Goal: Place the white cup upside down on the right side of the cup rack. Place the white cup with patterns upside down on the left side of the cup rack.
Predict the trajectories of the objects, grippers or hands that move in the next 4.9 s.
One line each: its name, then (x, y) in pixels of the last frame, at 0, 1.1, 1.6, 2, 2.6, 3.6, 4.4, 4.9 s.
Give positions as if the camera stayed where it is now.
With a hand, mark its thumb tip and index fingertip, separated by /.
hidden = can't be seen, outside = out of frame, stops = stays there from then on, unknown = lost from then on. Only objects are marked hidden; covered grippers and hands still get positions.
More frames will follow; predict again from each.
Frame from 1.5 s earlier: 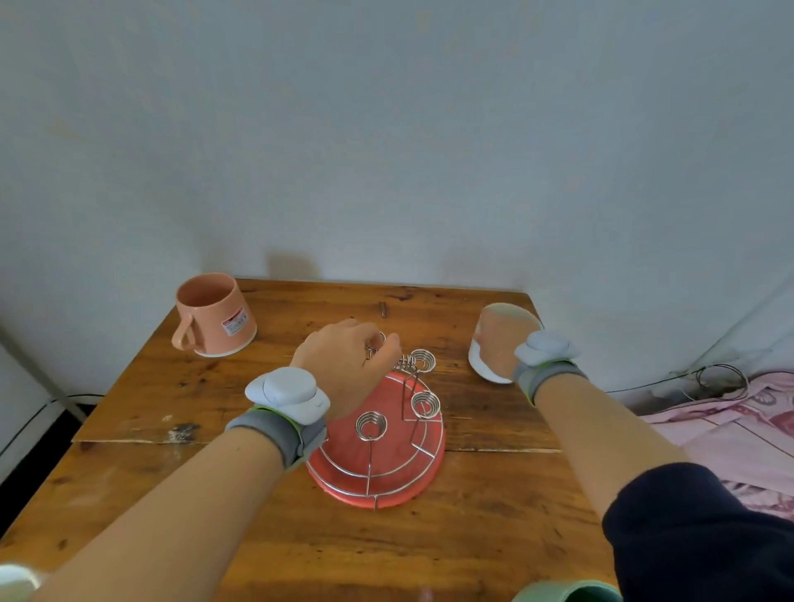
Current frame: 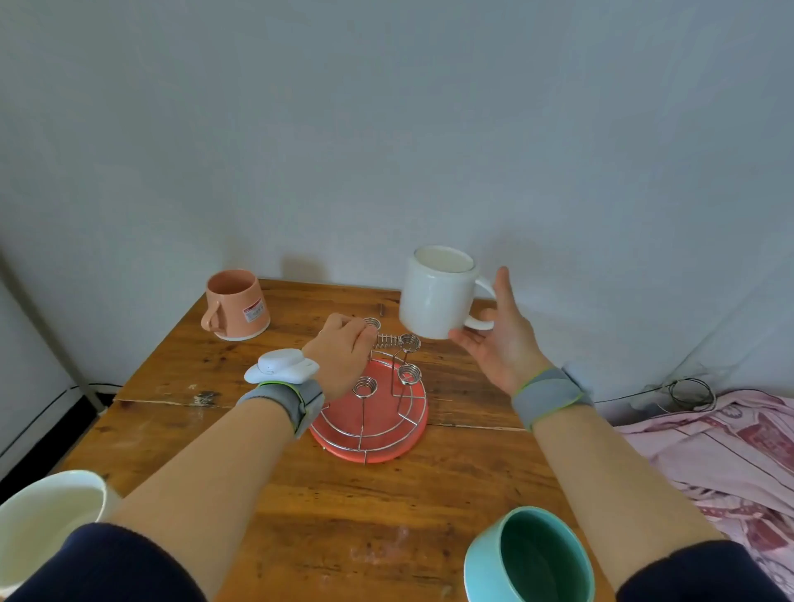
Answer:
plain white cup: (439, 293) (411, 352) (413, 353) (422, 351) stops
white patterned cup: (52, 528) (52, 528) (52, 528) (52, 528) (90, 497) (245, 373) (304, 388) (300, 400)
left hand: (373, 326)/(371, 338) (373, 324)/(368, 338) (368, 319)/(366, 324) (310, 353)/(316, 331) (133, 584)/(155, 514) (189, 348)/(191, 387) (269, 386)/(275, 401) (261, 401)/(265, 411)
right hand: (496, 269)/(475, 292) (425, 333)/(426, 345) (435, 330)/(467, 321) (342, 362)/(351, 319) (338, 414)/(358, 319) (345, 417)/(355, 320) (354, 406)/(355, 320) (354, 401)/(352, 320)

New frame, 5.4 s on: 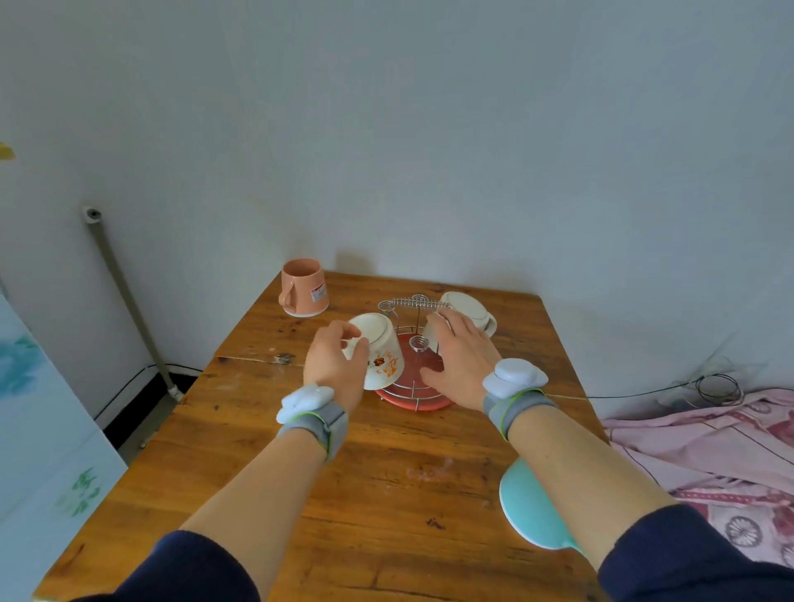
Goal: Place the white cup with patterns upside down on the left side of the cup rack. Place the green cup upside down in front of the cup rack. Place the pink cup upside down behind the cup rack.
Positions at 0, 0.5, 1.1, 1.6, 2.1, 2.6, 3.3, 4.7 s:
white patterned cup: (376, 351) (362, 334) stops
green cup: (535, 505) (534, 480) (504, 428) (424, 335) (411, 343) (419, 365) (419, 371) (421, 383)
left hand: (363, 338)/(362, 335) (506, 467)/(512, 454) (481, 413)/(494, 420) (418, 292)/(402, 308) (420, 311)/(394, 303) (420, 339)/(396, 314) (409, 355)/(393, 326) (281, 253)/(287, 274)
right hand: (420, 367)/(429, 312) (531, 476)/(531, 434) (540, 408)/(552, 440) (463, 312)/(452, 333) (448, 338)/(438, 348) (449, 361)/(439, 373) (440, 354)/(450, 369) (318, 304)/(311, 240)

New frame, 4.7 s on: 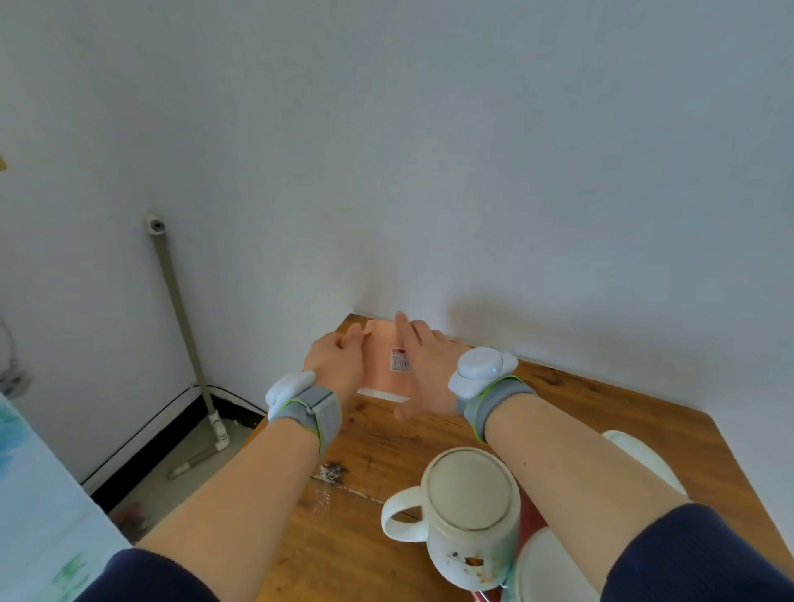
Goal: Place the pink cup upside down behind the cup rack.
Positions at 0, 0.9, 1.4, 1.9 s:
pink cup: (387, 361) (577, 378) (562, 403) (542, 423)
left hand: (354, 321)/(357, 353) (546, 336)/(541, 359) (531, 354)/(529, 391) (517, 381)/(504, 406)
right hand: (394, 408)/(398, 307) (612, 347)/(590, 380) (606, 364)/(586, 424) (586, 405)/(622, 426)

